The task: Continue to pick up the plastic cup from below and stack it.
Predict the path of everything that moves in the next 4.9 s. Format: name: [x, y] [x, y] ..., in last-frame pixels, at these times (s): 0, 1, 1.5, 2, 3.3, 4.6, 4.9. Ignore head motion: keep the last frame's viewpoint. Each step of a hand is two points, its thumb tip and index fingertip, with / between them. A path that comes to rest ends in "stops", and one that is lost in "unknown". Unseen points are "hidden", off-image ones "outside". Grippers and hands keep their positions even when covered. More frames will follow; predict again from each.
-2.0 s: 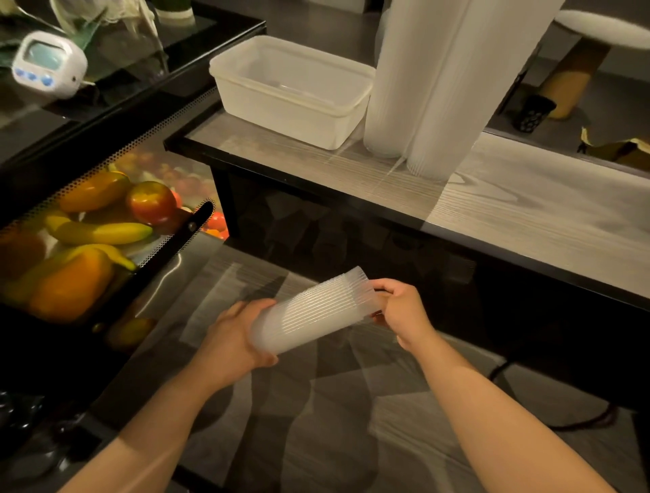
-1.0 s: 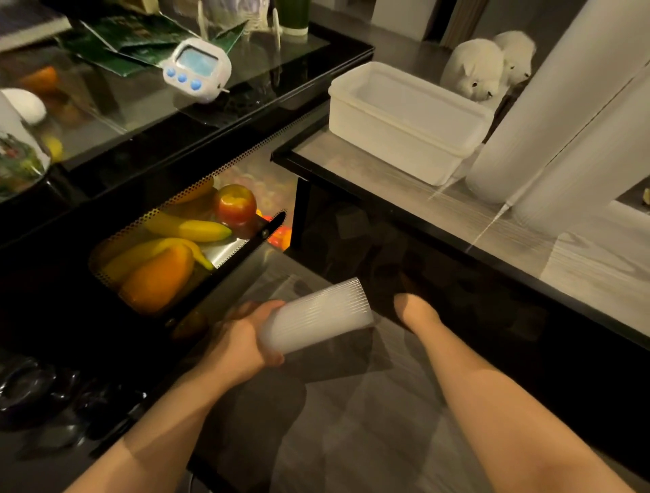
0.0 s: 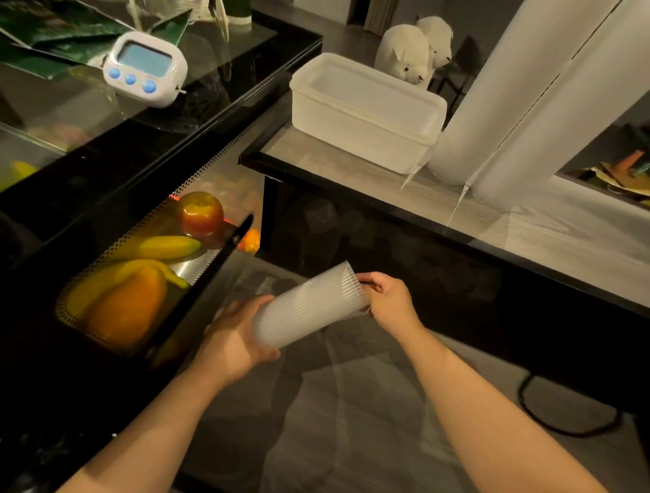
stack of ribbed plastic cups: [309, 305] [269, 286] [271, 299] [266, 310] [257, 293] [340, 325] [334, 329]
clear ribbed plastic cup: hidden [330, 280] [331, 276] [327, 251] hidden hidden hidden
clear ribbed plastic cup: hidden hidden hidden hidden [320, 223] [402, 292] [380, 300]
left hand: [277, 351]/[269, 292] [255, 343]/[226, 290] [256, 356]/[225, 300] [251, 373]/[219, 315] [241, 349]/[210, 298] [309, 380]/[293, 312] [306, 380]/[289, 315]
right hand: [359, 286]/[352, 278] [341, 310]/[341, 286] [325, 281]/[333, 263] [350, 248]/[346, 244] [315, 222]/[322, 223] [393, 278]/[377, 257] [375, 271]/[357, 259]

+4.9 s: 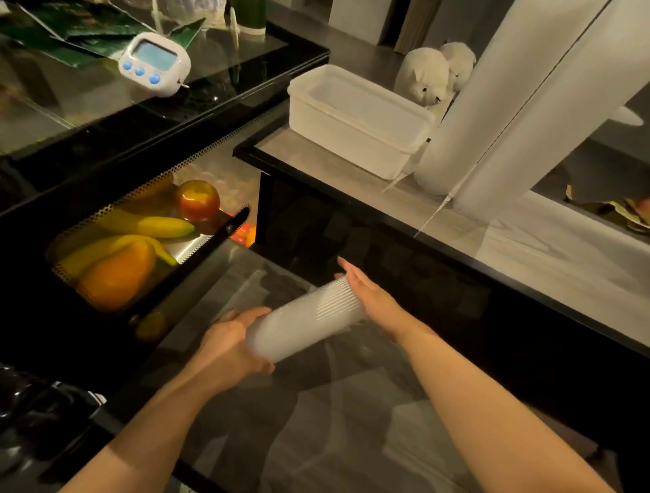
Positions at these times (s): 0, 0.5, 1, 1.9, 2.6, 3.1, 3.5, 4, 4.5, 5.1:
stack of ribbed plastic cups: [306, 319] [279, 308] [268, 298] [267, 285] [243, 272] [257, 288] [304, 319] [351, 332] [364, 347] [362, 351]
clear ribbed plastic cup: hidden hidden [342, 262] [306, 253] hidden hidden hidden hidden hidden hidden
clear ribbed plastic cup: hidden hidden hidden hidden hidden [343, 242] [370, 290] hidden hidden hidden
left hand: [273, 364]/[267, 302] [247, 354]/[237, 298] [237, 345]/[225, 290] [242, 339]/[224, 281] [225, 332]/[206, 285] [225, 342]/[211, 286] [259, 371]/[258, 306] [303, 384]/[302, 318] [321, 392]/[320, 328] [322, 393]/[320, 331]
right hand: [348, 267]/[337, 256] [340, 281]/[339, 267] [357, 271]/[359, 275] [310, 256]/[301, 244] [283, 251]/[285, 256] [350, 255]/[346, 252] [366, 293]/[360, 279] [431, 317]/[433, 315] [473, 320]/[475, 326] [473, 315]/[478, 312]

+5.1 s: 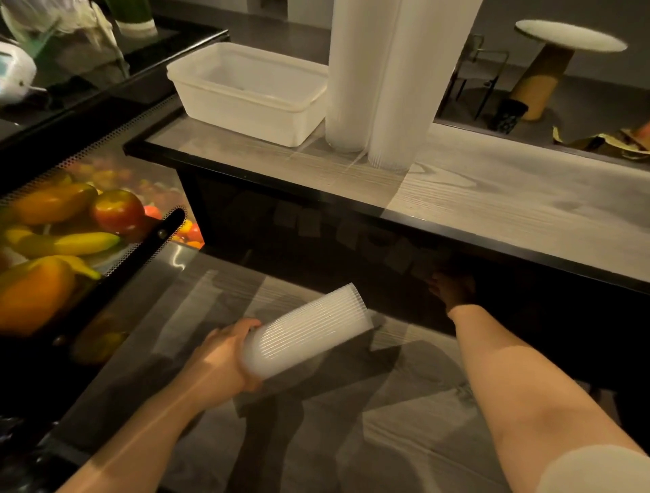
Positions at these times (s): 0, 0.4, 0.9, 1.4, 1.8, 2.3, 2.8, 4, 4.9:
stack of ribbed plastic cups: [307, 331] [315, 332] [324, 329] [324, 325] [313, 319] [304, 318] [307, 322] [251, 282] [233, 298]
clear ribbed plastic cup: [427, 266] [422, 287] [399, 298] hidden hidden hidden hidden hidden hidden
clear ribbed plastic cup: hidden hidden hidden hidden hidden [417, 263] [388, 282] hidden hidden
left hand: [264, 381]/[261, 319] [271, 384]/[271, 317] [280, 385]/[277, 315] [280, 376]/[277, 315] [273, 374]/[266, 309] [264, 370]/[257, 309] [260, 374]/[258, 310] [202, 330]/[204, 275] [182, 347]/[187, 293]
right hand: [434, 275]/[443, 271] [446, 294]/[447, 290] [423, 301]/[421, 286] [399, 297]/[391, 286] [407, 258]/[406, 258] [432, 259]/[432, 260] [386, 297]/[376, 293] [352, 259]/[356, 256] [351, 260]/[370, 267]

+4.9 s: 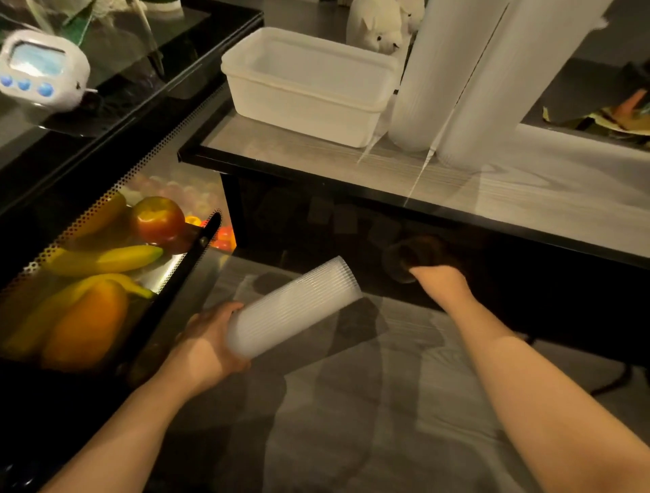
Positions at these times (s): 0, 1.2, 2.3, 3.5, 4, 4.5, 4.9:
stack of ribbed plastic cups: [294, 307] [344, 318] [288, 305] [293, 308] [287, 320] [295, 319] [293, 318]
clear ribbed plastic cup: [404, 261] [416, 287] hidden hidden hidden hidden hidden
clear ribbed plastic cup: hidden hidden [371, 245] [349, 269] hidden hidden hidden
clear ribbed plastic cup: hidden hidden hidden hidden hidden [396, 250] [367, 262]
left hand: [250, 363]/[244, 305] [299, 376]/[289, 307] [254, 369]/[241, 308] [253, 369]/[244, 306] [253, 380]/[242, 329] [254, 380]/[247, 317] [244, 394]/[234, 318]
right hand: [408, 260]/[422, 265] [402, 295]/[385, 280] [380, 242]/[384, 241] [362, 264]/[356, 244] unknown

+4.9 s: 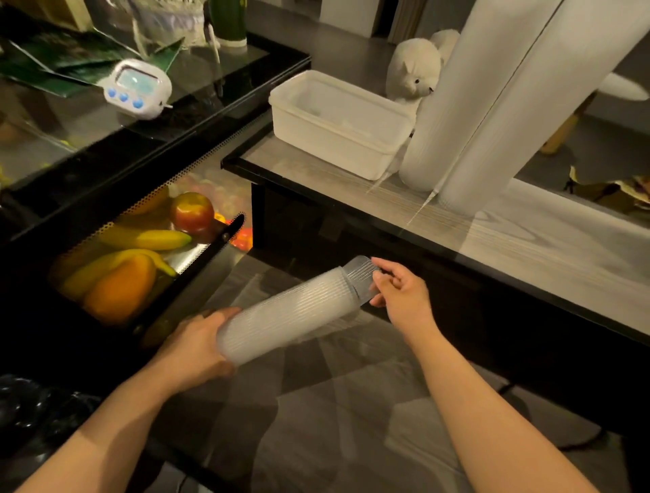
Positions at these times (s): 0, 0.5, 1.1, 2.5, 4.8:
stack of ribbed plastic cups: [288, 316] [275, 300] [250, 278] [292, 299] [249, 312]
clear ribbed plastic cup: hidden hidden [320, 295] [347, 272] hidden
left hand: [234, 372]/[239, 307] [227, 365]/[222, 299] [209, 346]/[196, 285] [240, 350]/[240, 287] [190, 360]/[190, 307]
right hand: [379, 273]/[373, 258] [355, 263]/[349, 240] [331, 294]/[323, 292] [365, 279]/[356, 254] [345, 247]/[352, 246]

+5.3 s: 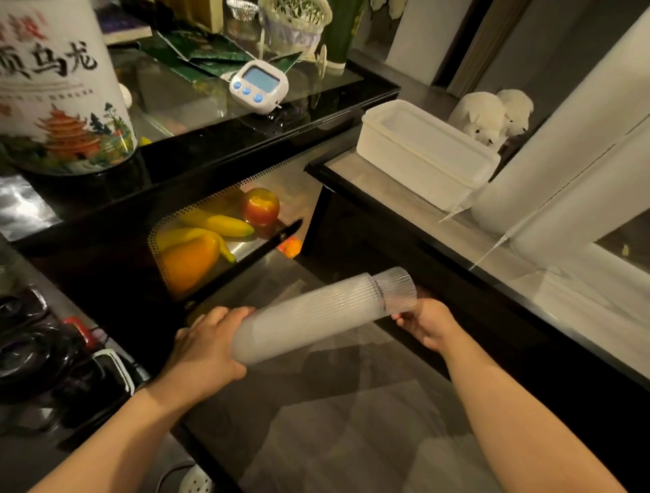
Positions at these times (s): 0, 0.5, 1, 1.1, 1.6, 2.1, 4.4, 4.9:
stack of ribbed plastic cups: [309, 319] [323, 315] [305, 296] [299, 291] [292, 279] [294, 276] [292, 289] [295, 274]
left hand: [245, 367]/[251, 305] [264, 372]/[263, 307] [256, 355]/[243, 298] [250, 353]/[238, 296] [245, 340]/[238, 287] [249, 333]/[241, 280] [241, 349]/[237, 295] [247, 334]/[238, 279]
right hand: [394, 309]/[389, 302] [383, 288]/[371, 285] [356, 265]/[353, 259] [356, 257]/[350, 252] [334, 245]/[331, 250] [340, 246]/[338, 252] [343, 245]/[344, 241] unknown

